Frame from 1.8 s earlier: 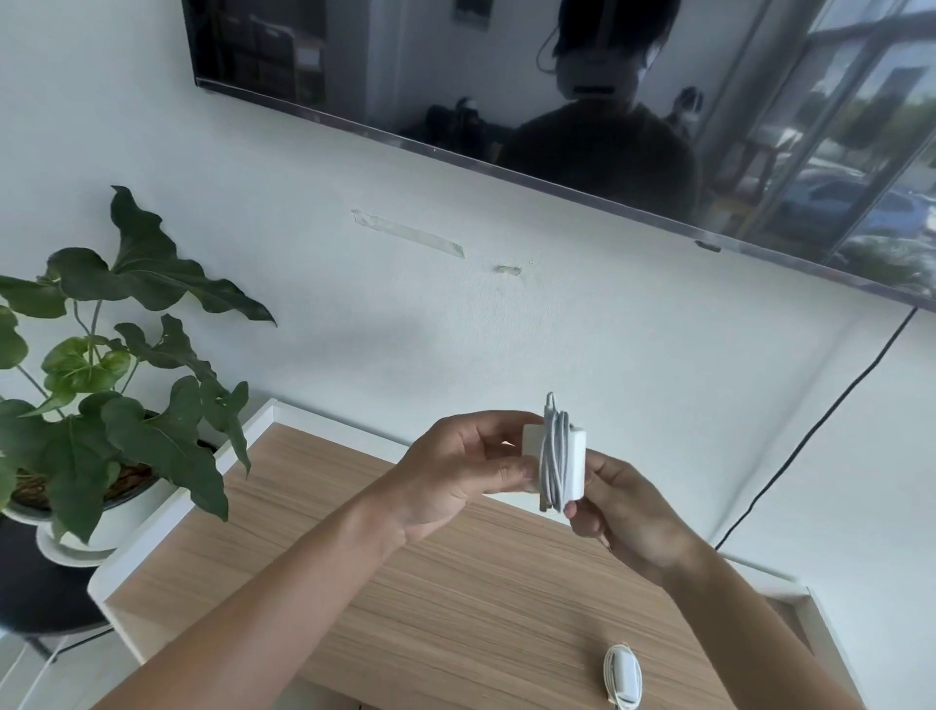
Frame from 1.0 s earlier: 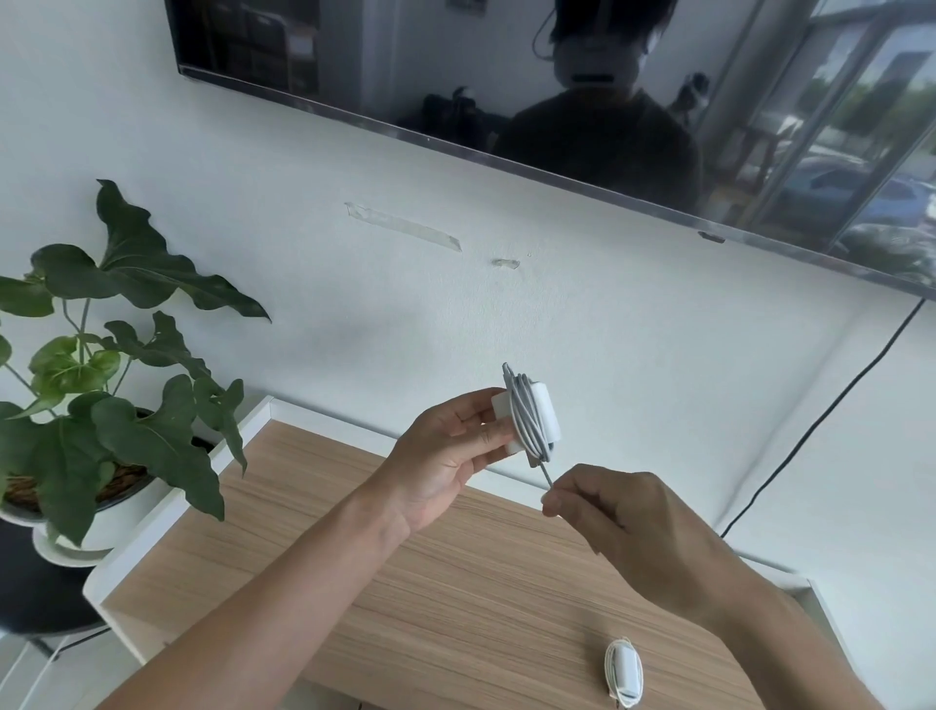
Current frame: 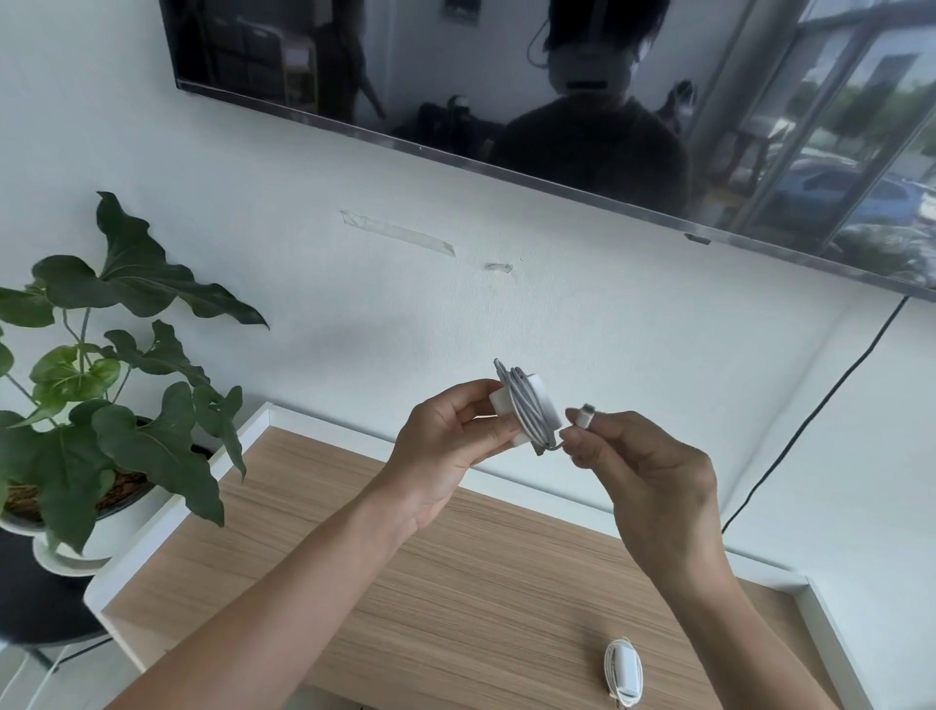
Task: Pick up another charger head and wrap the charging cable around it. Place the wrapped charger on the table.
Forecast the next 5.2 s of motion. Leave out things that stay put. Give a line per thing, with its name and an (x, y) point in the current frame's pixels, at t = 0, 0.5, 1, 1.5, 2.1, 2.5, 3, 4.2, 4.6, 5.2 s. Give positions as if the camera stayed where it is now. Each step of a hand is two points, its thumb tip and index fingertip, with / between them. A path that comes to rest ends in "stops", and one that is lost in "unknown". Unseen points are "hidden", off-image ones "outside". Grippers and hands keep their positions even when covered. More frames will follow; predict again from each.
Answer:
white charger with wrapped cable: (528, 407) (531, 413) (516, 423) (510, 451) (529, 482) (536, 499) (534, 527) (512, 573) (518, 619) (536, 648)
left hand: (524, 421)/(525, 393) (525, 430)/(521, 388) (504, 438)/(508, 405) (500, 464)/(503, 433) (518, 489)/(514, 457) (521, 502)/(522, 492) (510, 515)/(514, 509) (496, 561)/(490, 545) (449, 591)/(444, 584) (454, 632)/(434, 590)
right hand: (570, 440)/(572, 436) (564, 423)/(560, 417) (548, 449)/(528, 421) (536, 469)/(513, 449) (555, 505)/(534, 483) (562, 524)/(543, 501) (557, 558)/(548, 536) (530, 601)/(519, 574) (520, 632)/(515, 614) (553, 676)/(536, 660)

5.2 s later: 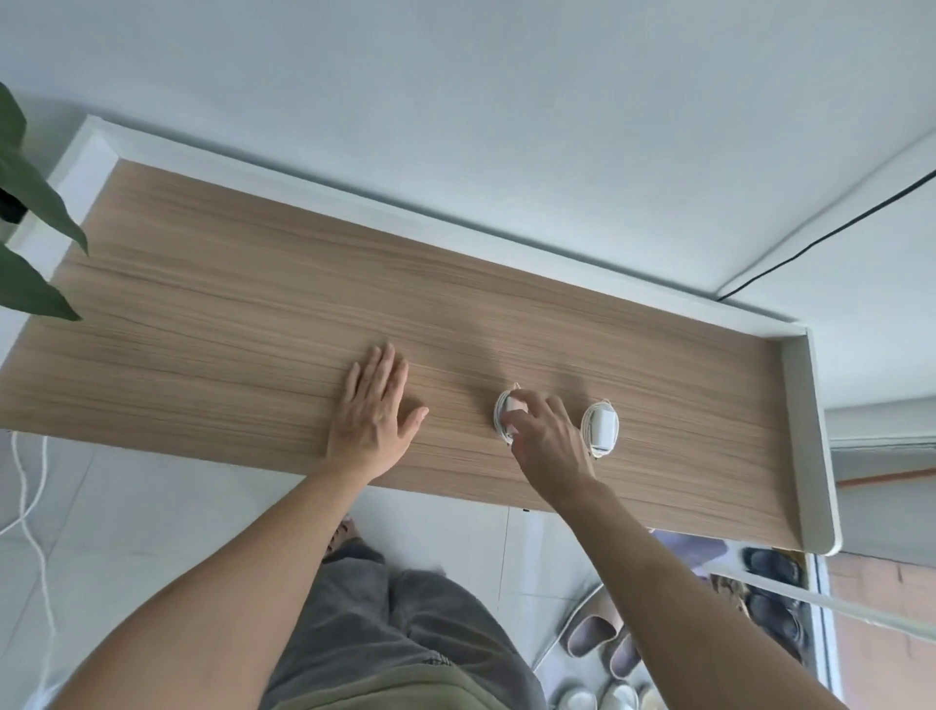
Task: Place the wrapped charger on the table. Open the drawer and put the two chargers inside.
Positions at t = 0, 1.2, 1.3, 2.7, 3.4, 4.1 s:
white drawer with wooden front: hidden hidden hidden (454, 537) (442, 591) (446, 602)
left hand: (421, 409)/(396, 365) (417, 396)/(400, 357) (416, 395)/(400, 357) (415, 547)/(392, 528) (414, 630)/(382, 615) (452, 598)/(439, 577)
right hand: (528, 442)/(511, 429) (490, 496)/(496, 489) (489, 497)/(496, 490) (512, 565)/(521, 549) (504, 643)/(510, 633) (520, 603)/(524, 595)

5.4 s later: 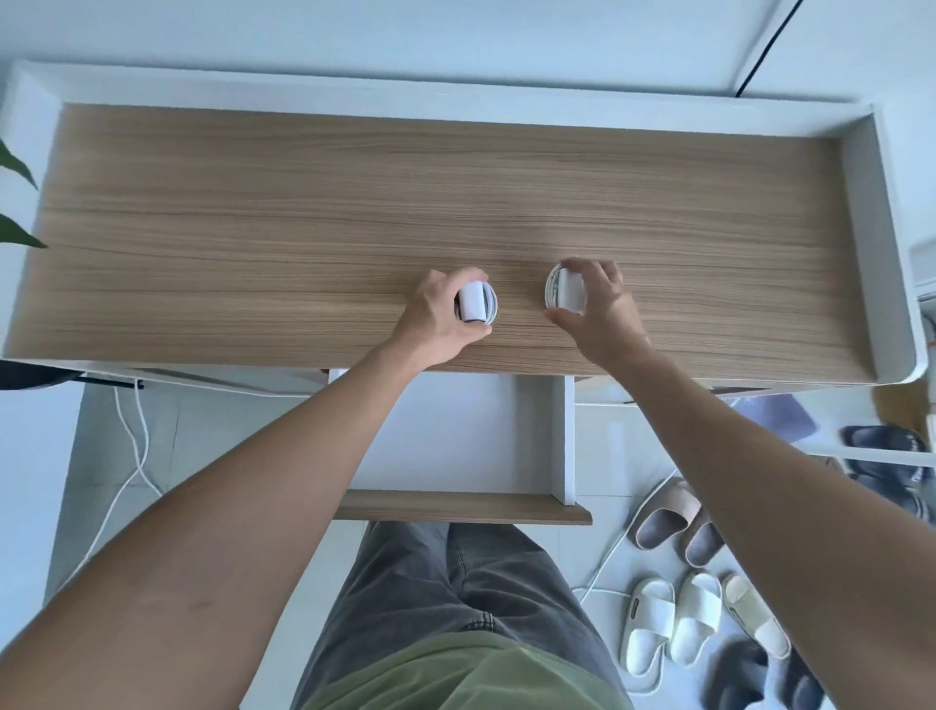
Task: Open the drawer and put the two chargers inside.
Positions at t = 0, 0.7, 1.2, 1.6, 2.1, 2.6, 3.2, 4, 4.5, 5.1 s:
white charger with wrapped cable: (474, 302) (392, 450) (419, 422) (417, 412) (410, 414) (410, 414) (410, 414) hidden hidden hidden
white charger with wrapped cable: (567, 290) (481, 402) (479, 446) (474, 436) (463, 425) (461, 423) (461, 423) hidden hidden hidden
white drawer with wooden front: (453, 474) (453, 474) (453, 474) (453, 474) (453, 474) (451, 476) (447, 451) (454, 384) (468, 377) hidden
left hand: (487, 331)/(484, 283) (415, 480)/(411, 430) (441, 456)/(434, 413) (434, 455)/(434, 408) (414, 452)/(401, 400) (388, 501)/(371, 506) (376, 485)/(372, 477) (383, 395)/(378, 300) (421, 388)/(398, 294) (426, 271)/(397, 236)
right hand: (549, 314)/(565, 267) (471, 428)/(484, 377) (477, 479)/(485, 436) (471, 469)/(489, 429) (459, 455)/(479, 413) (502, 530)/(517, 497) (516, 494)/(513, 481) (532, 395)/(535, 328) (538, 392)/(536, 332) (525, 382)/(539, 315)

